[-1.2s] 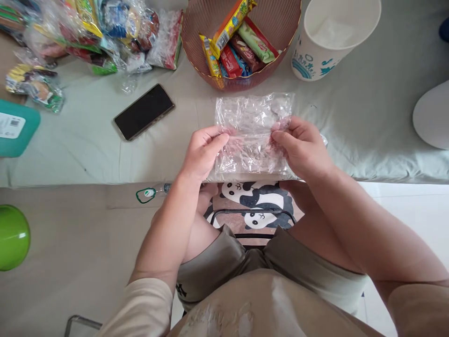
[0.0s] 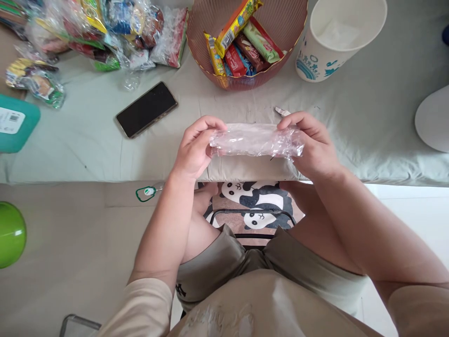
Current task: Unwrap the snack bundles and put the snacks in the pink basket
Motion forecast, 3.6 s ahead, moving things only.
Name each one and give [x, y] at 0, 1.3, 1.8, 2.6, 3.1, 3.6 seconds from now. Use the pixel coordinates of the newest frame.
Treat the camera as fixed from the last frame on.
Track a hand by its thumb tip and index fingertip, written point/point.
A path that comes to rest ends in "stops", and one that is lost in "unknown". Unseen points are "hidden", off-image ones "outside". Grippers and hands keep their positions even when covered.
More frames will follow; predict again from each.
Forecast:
clear plastic wrap sheet: [256, 141] [247, 154] [256, 147] [250, 143] [256, 137] [260, 152]
left hand: [222, 124]/[223, 132] [236, 137]/[238, 120] [256, 159]/[259, 140] [249, 141]/[241, 119] [257, 143]/[244, 129] [260, 134]/[248, 152]
right hand: [279, 127]/[276, 132] [247, 174]/[252, 179] [248, 164]/[266, 172] [267, 127]/[269, 132] [271, 125]/[268, 142] [272, 127]/[279, 153]

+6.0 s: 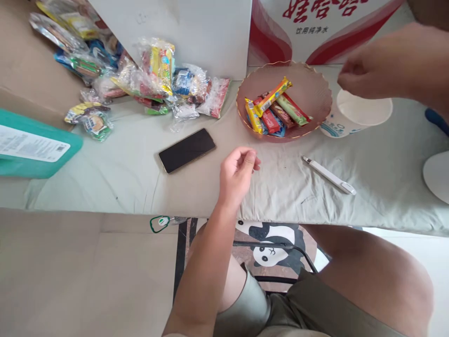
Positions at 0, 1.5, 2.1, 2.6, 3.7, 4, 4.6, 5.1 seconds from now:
clear snack bundle wrapping: [190, 84] [277, 179] [274, 175] [277, 169] [272, 161] [279, 163] [272, 160] [263, 157]
white utility knife: [329, 175] [329, 175] [329, 175] [329, 175] [339, 174] [321, 201] [313, 206] [311, 211]
left hand: [258, 148]/[255, 157] [285, 176]/[292, 170] [299, 183]/[285, 161] [304, 183]/[280, 153] [296, 180]/[277, 166] [307, 186]/[289, 173] [298, 182]/[278, 171] [281, 176]/[266, 164]
right hand: [330, 62]/[343, 72] [309, 193]/[313, 168] [309, 183]/[306, 179] [315, 186]/[306, 189] [332, 177]/[329, 182] [312, 197]/[310, 207] [304, 203]/[304, 213] [299, 206]/[300, 216]

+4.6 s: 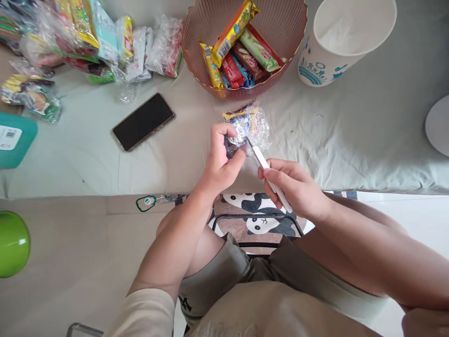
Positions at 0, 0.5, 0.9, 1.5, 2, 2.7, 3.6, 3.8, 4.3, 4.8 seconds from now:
clear snack bundle wrapping: [246, 129] [237, 127] [233, 124] [254, 140] [268, 158] [254, 132] [246, 127] [269, 137] [267, 143] [267, 154]
white utility knife: [269, 174] [265, 181] [269, 179] [313, 125] [309, 118] stops
blue cookie packet: hidden hidden hidden hidden hidden [245, 143] [230, 143] [249, 158] [246, 148] [245, 154]
yellow snack packet: hidden hidden hidden hidden hidden [268, 141] [249, 144] [268, 159] [258, 154] [262, 141]
brown cookie packet: hidden hidden hidden hidden hidden hidden [265, 138] [286, 158] [288, 153] [292, 140]
left hand: [251, 147]/[233, 138] [237, 144]/[219, 131] [232, 141]/[210, 128] [247, 152]/[227, 108] [252, 145]/[261, 126] [253, 141]/[246, 126] [225, 123]/[233, 121] [252, 137]/[250, 134] [258, 149]/[238, 130] [233, 162]/[232, 153]
right hand: [258, 172]/[262, 183] [252, 176]/[258, 187] [257, 182]/[266, 193] [318, 132]/[320, 120] [288, 149]/[287, 155] [270, 166]/[266, 149] [295, 145]/[287, 136] [276, 149]/[264, 139] [278, 143]/[283, 136] [285, 137]/[292, 121]

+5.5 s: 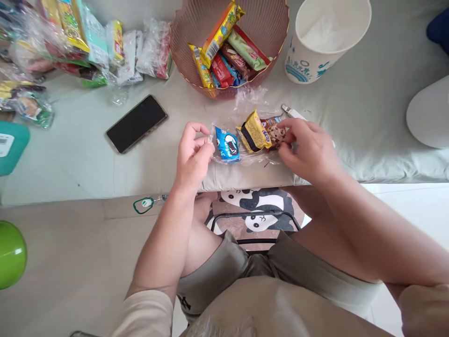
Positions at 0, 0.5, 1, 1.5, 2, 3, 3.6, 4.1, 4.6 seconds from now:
clear snack bundle wrapping: [251, 136] [247, 140] [244, 149] [242, 136] [243, 137] [232, 129] [225, 136] [226, 130] [223, 139]
white utility knife: [293, 114] [293, 114] [293, 114] [293, 114] [293, 114] [293, 114] [293, 114] [293, 114] [320, 123]
brown cookie packet: [276, 131] [249, 136] stops
left hand: [214, 147]/[206, 137] [199, 157]/[203, 162] [209, 148]/[194, 147] [209, 105]/[208, 120] [183, 101]/[189, 119] [166, 96]/[166, 113] [180, 113]/[171, 116] [148, 110]/[152, 123] [149, 123]/[156, 138]
right hand: [283, 146]/[273, 129] [303, 136]/[293, 140] [279, 139]/[280, 132] [276, 124]/[265, 124] [302, 106]/[299, 106] [293, 98]/[290, 101] [263, 103]/[259, 100] [299, 76]/[298, 73] [321, 132]/[324, 128]

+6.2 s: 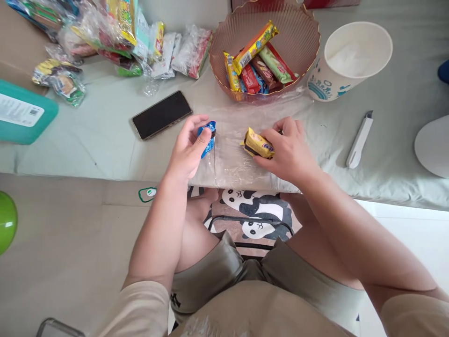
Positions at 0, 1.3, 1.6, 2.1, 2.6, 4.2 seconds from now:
blue cookie packet: [207, 138] [207, 120] [230, 130] [270, 57] [264, 87] [264, 87]
yellow snack packet: [258, 144] outside [240, 62] stops
brown cookie packet: hidden [306, 8] [270, 59] stops
left hand: [209, 130]/[209, 119] [173, 88]/[206, 90] [202, 96]/[231, 100] [188, 89]/[218, 108] [204, 129]/[191, 116] [220, 128]/[215, 107]
right hand: [256, 154]/[258, 142] [271, 39]/outside [234, 139]/[226, 110] [265, 76]/[263, 24] [291, 124]/[307, 104] [272, 176]/[270, 180]

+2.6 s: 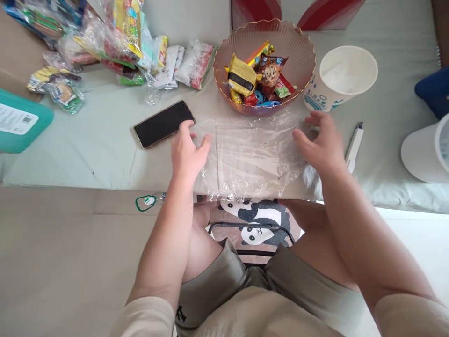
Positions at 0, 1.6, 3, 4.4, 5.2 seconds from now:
clear snack bundle wrapping: [251, 157] [255, 150] [244, 148] [254, 148] [260, 145]
left hand: [208, 137]/[195, 125] [225, 137]/[221, 116] [265, 163]/[263, 144] [269, 167]/[268, 172] [272, 171]/[270, 181]
right hand: [292, 132]/[306, 115] [275, 183]/[273, 187] [283, 178]/[279, 181] [286, 169]/[298, 176] [284, 179]/[282, 172]

